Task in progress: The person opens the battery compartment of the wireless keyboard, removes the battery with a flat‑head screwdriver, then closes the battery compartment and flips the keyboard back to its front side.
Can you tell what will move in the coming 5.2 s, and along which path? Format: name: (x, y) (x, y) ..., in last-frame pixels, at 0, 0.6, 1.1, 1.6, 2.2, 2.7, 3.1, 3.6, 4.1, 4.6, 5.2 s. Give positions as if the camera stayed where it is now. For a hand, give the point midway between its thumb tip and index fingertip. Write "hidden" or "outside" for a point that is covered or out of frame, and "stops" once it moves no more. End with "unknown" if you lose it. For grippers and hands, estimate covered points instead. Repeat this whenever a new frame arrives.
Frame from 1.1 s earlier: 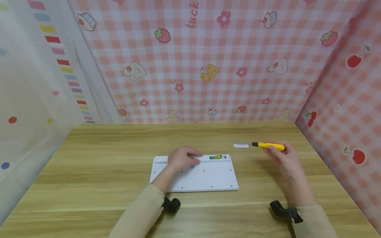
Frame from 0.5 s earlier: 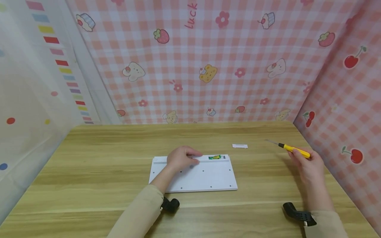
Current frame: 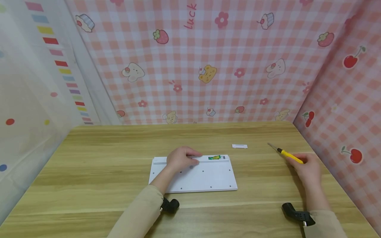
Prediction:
green and yellow battery: (214, 157) (214, 157) (214, 157) (214, 157) (214, 157) (214, 157) (214, 158) (216, 157) (217, 148) (207, 137) (205, 141)
right hand: (284, 155) (281, 157) (280, 156) (281, 155) (241, 149) (216, 153) (214, 153) (217, 154) (217, 146) (208, 135) (206, 139)

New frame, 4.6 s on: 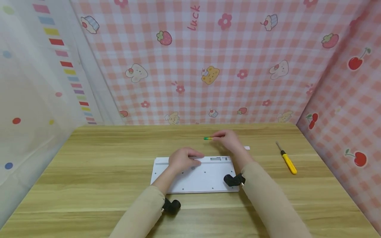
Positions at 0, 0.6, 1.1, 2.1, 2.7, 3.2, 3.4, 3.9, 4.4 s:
small white battery cover: (246, 147) (246, 147) (246, 147) (246, 147) (246, 147) (241, 148) (241, 148) (241, 149) (228, 150)
right hand: (210, 136) (208, 140) (208, 141) (222, 134) (235, 143) (237, 144) (237, 145) (238, 145) (227, 146)

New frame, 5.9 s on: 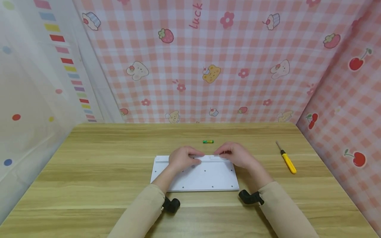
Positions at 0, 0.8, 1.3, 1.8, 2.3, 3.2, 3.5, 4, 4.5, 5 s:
white wireless keyboard: (195, 173) (195, 173) (195, 173) (195, 173) (195, 173) (195, 173) (195, 173) (194, 173) (195, 172) (203, 158)
left hand: (201, 156) (201, 156) (201, 156) (201, 156) (201, 156) (216, 168) (222, 171) (230, 172) (235, 170) (235, 150)
right hand: (215, 154) (216, 154) (215, 156) (215, 157) (216, 157) (228, 157) (232, 160) (239, 161) (246, 156) (241, 155)

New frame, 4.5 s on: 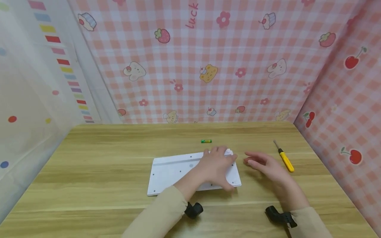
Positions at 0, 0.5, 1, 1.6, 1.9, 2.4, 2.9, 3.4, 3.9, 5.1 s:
white wireless keyboard: (193, 172) (200, 158) (201, 146) (203, 141) (205, 141) (204, 140) (204, 141) (205, 144) (206, 151) (196, 169)
left hand: (233, 170) (232, 149) (220, 125) (200, 118) (196, 120) (183, 120) (172, 124) (168, 135) (166, 146) (157, 169)
right hand: (243, 156) (239, 154) (231, 154) (229, 156) (228, 156) (226, 155) (233, 151) (240, 147) (244, 145) (233, 163)

